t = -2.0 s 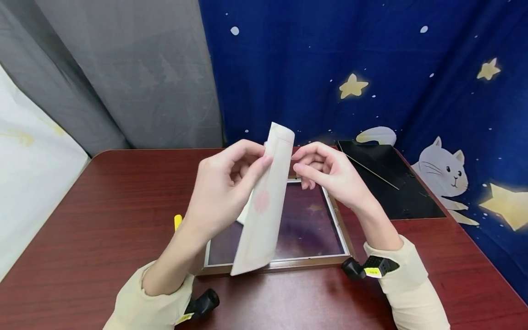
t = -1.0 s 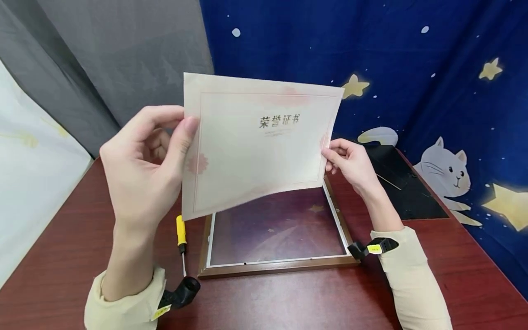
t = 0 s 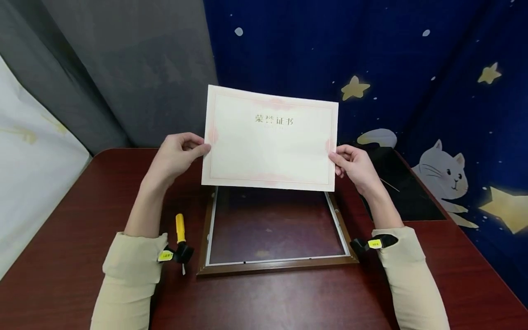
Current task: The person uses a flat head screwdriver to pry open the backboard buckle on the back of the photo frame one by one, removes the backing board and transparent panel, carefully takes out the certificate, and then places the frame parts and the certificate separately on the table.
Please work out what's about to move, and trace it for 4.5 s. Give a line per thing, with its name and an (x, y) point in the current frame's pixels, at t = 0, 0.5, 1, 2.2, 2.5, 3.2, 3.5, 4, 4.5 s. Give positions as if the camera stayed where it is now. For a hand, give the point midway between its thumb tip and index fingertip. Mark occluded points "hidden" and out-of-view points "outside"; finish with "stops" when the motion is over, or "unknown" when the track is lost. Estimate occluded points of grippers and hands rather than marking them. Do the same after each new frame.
white certificate with pink border: (271, 141) (274, 163) (278, 170) (294, 157) (296, 164) (299, 172) stops
left hand: (203, 147) (217, 163) (221, 172) (238, 165) (240, 173) (242, 182) (244, 177) (246, 176) (248, 173)
right hand: (326, 154) (320, 168) (321, 172) (338, 162) (340, 169) (341, 178) stops

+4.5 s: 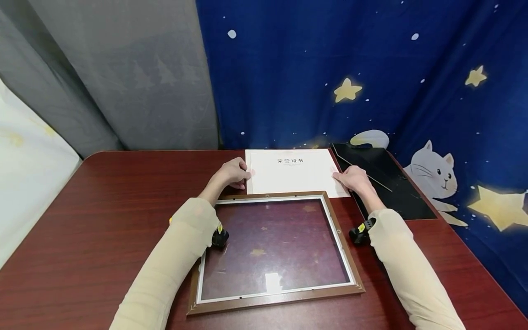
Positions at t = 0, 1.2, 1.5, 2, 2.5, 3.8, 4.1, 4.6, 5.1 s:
transparent plastic panel: (271, 246) (271, 246) (271, 246) (271, 246) (274, 243) (270, 238) (269, 236) (269, 235) (270, 240)
left hand: (243, 174) (218, 173) (208, 187) (200, 212) (203, 213) (204, 201) (200, 198) (204, 198) (202, 207)
right hand: (336, 179) (321, 190) (321, 198) stops

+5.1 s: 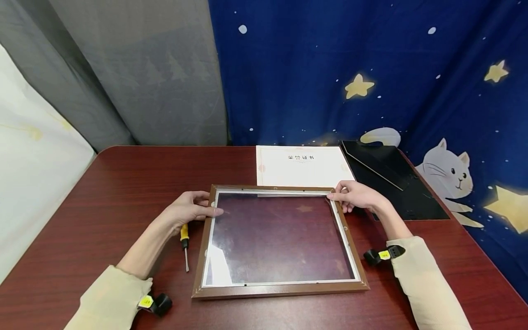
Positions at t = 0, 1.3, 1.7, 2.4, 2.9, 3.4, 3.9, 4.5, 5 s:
transparent plastic panel: (278, 237) (278, 240) (276, 237) (270, 230) (259, 211) (246, 180) (223, 152) (200, 150) (192, 151)
left hand: (211, 203) (213, 208) (215, 198) (214, 197) (202, 186) (186, 160) (164, 140) (142, 138) (137, 137)

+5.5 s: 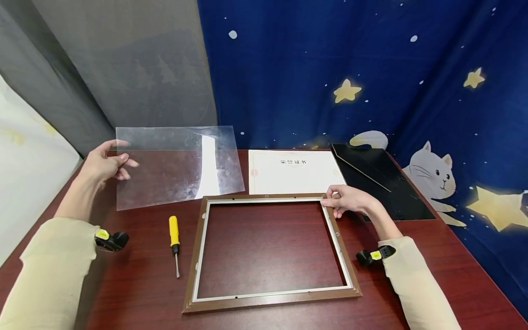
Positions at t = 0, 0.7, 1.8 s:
transparent plastic panel: (179, 165) (186, 175) (192, 179)
left hand: (125, 150) (130, 156) (141, 171)

